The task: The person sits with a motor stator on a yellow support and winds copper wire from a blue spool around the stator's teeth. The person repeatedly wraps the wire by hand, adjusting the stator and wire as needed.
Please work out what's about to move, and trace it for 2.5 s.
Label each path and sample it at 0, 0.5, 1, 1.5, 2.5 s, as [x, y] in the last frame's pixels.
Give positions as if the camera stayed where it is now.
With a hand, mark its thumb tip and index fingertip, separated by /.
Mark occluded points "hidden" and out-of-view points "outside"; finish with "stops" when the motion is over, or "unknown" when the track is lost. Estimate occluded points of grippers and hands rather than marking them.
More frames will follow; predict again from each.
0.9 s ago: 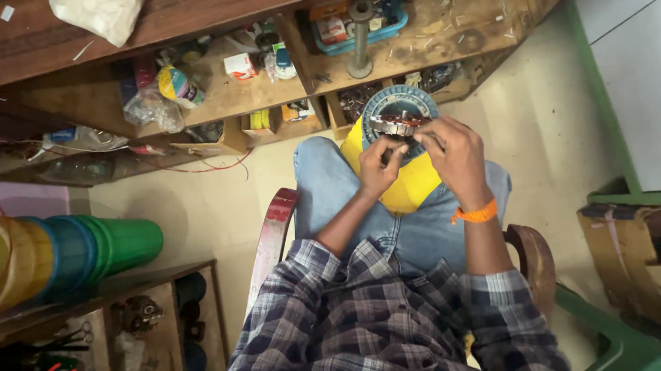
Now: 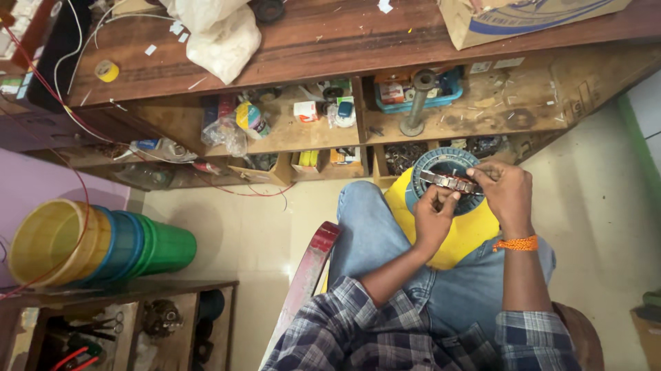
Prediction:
motor stator with copper windings: [450, 182] [467, 189] [460, 194] [455, 195] [450, 183]
small thin yellow tool: hidden hidden [496, 200] [480, 207] [467, 225]
left hand: [457, 193]/[454, 194] [467, 204]/[470, 178] [464, 208]/[484, 177] [458, 205]/[478, 187] [438, 211]/[456, 202]
right hand: [471, 171]/[476, 169] [476, 172]/[484, 175] [481, 200]/[484, 200] [467, 206]/[471, 201] [458, 219]/[460, 217]

